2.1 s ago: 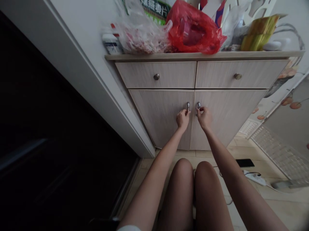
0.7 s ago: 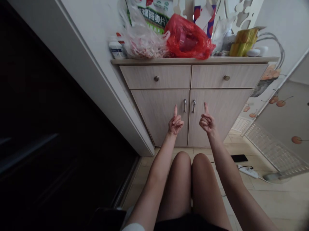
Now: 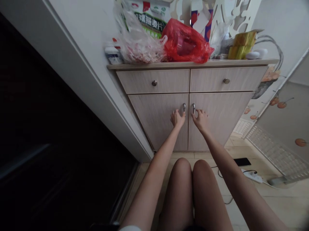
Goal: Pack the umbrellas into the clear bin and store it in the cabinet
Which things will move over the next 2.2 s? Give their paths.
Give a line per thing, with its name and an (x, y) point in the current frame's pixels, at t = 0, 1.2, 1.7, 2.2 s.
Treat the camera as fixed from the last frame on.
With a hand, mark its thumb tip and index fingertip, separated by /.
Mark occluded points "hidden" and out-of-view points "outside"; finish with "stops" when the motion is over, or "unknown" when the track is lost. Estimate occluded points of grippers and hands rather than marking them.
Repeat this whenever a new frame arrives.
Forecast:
light wood cabinet door: (162, 123) (119, 147) (105, 146) (105, 146)
light wood cabinet door: (216, 121) hidden (259, 142) (259, 142)
left hand: (184, 113)/(180, 110) (90, 167)/(91, 165) (158, 128)/(152, 119) (181, 109)/(179, 101)

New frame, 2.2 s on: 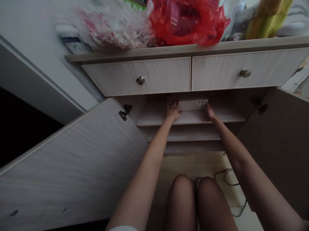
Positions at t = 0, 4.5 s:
white box with label: (192, 104) (153, 111)
left hand: (181, 110)/(178, 100) (157, 116)/(152, 110)

